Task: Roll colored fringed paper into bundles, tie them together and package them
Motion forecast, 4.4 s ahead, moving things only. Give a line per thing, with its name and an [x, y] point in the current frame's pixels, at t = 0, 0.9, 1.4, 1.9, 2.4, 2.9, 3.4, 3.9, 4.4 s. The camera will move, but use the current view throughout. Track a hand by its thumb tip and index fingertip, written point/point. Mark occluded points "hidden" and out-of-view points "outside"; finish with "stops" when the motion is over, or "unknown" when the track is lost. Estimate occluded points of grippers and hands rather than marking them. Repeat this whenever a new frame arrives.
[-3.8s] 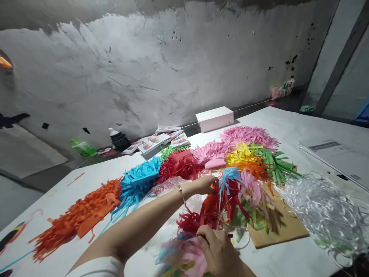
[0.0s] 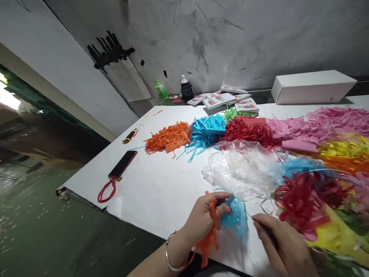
blue paper tassel: [235, 215] [229, 199] [228, 196] [222, 199] [225, 199] [231, 201] [232, 202] [234, 205] [239, 211]
orange paper tassel: [209, 235] [217, 245] [217, 246] [209, 234] [207, 232] [214, 247] [214, 249] [215, 230] [223, 241]
left hand: [230, 206]/[232, 201] [236, 214]/[228, 214] [235, 215]/[228, 214] [237, 220]/[233, 225] [238, 225]/[242, 229] [238, 232]/[244, 204] [236, 214]/[236, 223] [198, 193]/[191, 183] [233, 214]/[236, 217]
right hand: [260, 229]/[254, 219] [249, 230]/[244, 224] [248, 230]/[244, 226] [247, 223]/[244, 220] [254, 210]/[253, 216] [240, 223]/[235, 225] [243, 221]/[241, 230] [255, 224]/[250, 227] [252, 230]/[248, 225]

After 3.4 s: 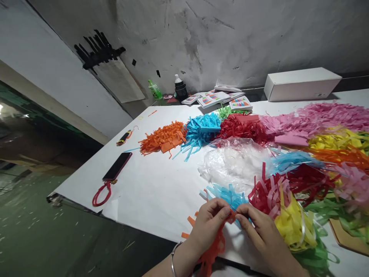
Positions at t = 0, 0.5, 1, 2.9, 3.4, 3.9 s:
multicolored paper tassel bunch: [303, 202] [303, 202] [303, 202] [302, 203] [312, 195] [322, 186]
blue paper tassel: [228, 197] [230, 199] [233, 205] [246, 199] hidden hidden
orange paper tassel: [210, 242] [211, 224] [219, 234] [255, 212] [281, 190] [312, 166]
white ribbon string: hidden hidden hidden [201, 176] [226, 165] [189, 180]
left hand: [231, 207]/[231, 216] [194, 190]/[187, 181] [228, 208]/[231, 211] [189, 162]/[187, 169] [147, 159]/[151, 157] [146, 158]/[146, 164]
right hand: [238, 215]/[236, 223] [249, 216]/[245, 219] [246, 222]/[242, 218] [278, 202]/[273, 198] unknown

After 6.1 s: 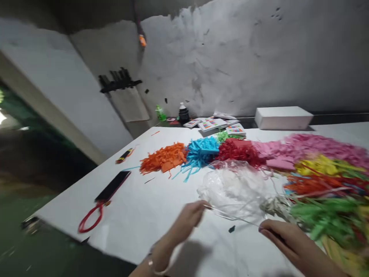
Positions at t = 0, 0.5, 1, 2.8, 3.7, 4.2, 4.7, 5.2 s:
multicolored paper tassel bunch: [329, 206] outside outside [202, 207] [245, 264] outside outside [236, 276]
white ribbon string: [234, 215] [291, 243] hidden [292, 234] [286, 257] outside outside [299, 245]
left hand: [207, 210]/[212, 210] [260, 212]/[260, 209] [340, 202]/[333, 198] [188, 177]/[186, 173] [209, 231]/[211, 234] [211, 264]/[220, 265] [224, 262]/[217, 257] [220, 222]/[209, 227]
right hand: [264, 229]/[262, 236] [230, 261]/[234, 261] unknown

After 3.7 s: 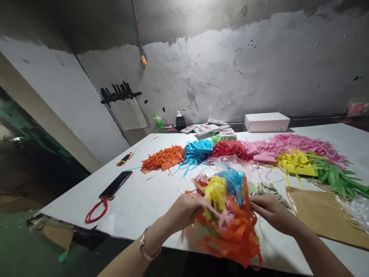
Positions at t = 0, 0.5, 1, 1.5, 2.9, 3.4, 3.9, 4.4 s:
multicolored paper tassel bunch: [226, 212] [228, 239] [218, 249] [220, 221] [228, 218] [207, 206] [202, 202] [205, 207]
white ribbon string: [257, 212] [274, 223] [255, 231] [260, 200] [249, 227] [274, 189] [250, 207] [220, 191]
left hand: [202, 201]/[204, 205] [203, 213]/[209, 216] [212, 210]/[208, 215] [209, 188]/[202, 199] [249, 232]/[253, 225] [211, 177]/[208, 185] [212, 179]/[209, 187] [216, 195]/[216, 198]
right hand: [254, 202]/[257, 217] [270, 217]/[268, 224] [267, 220]/[269, 230] [272, 200]/[277, 215] [249, 228]/[259, 249] unknown

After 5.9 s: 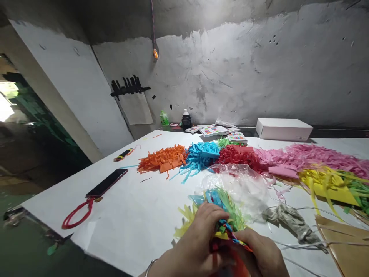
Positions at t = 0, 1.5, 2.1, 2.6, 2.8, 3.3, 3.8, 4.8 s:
multicolored paper tassel bunch: [219, 235] [246, 264] [245, 266] [242, 268] [249, 267] [216, 234] [217, 231] [202, 200]
white ribbon string: [283, 244] [336, 274] [336, 274] [336, 274] [336, 274] [259, 225] [237, 253] [234, 234]
left hand: [230, 253]/[230, 220] outside/[242, 220] outside/[260, 250] outside/[238, 208] outside/[244, 213] [224, 238]/[223, 209] [230, 243]/[227, 226] [215, 224]/[215, 218]
right hand: [235, 248]/[231, 242] [246, 249]/[239, 236] [247, 242]/[238, 222] [236, 246]/[243, 255] [238, 241]/[245, 258] [259, 236]/[253, 208] [250, 232]/[244, 237] [247, 235]/[248, 248]

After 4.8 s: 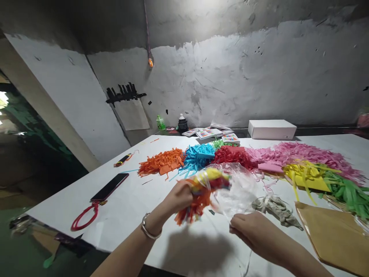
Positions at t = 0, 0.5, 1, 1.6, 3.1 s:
multicolored paper tassel bunch: [199, 192] [210, 227] [217, 224] [226, 221] [235, 235]
white ribbon string: [222, 212] [220, 210] [218, 209] [230, 205] [229, 218]
left hand: [210, 211]/[210, 207] [209, 237]/[216, 224] unknown
right hand: [235, 217]/[237, 226] [234, 215]/[232, 224] [235, 220]/[236, 230] [240, 210]/[240, 223] [242, 220]/[242, 209]

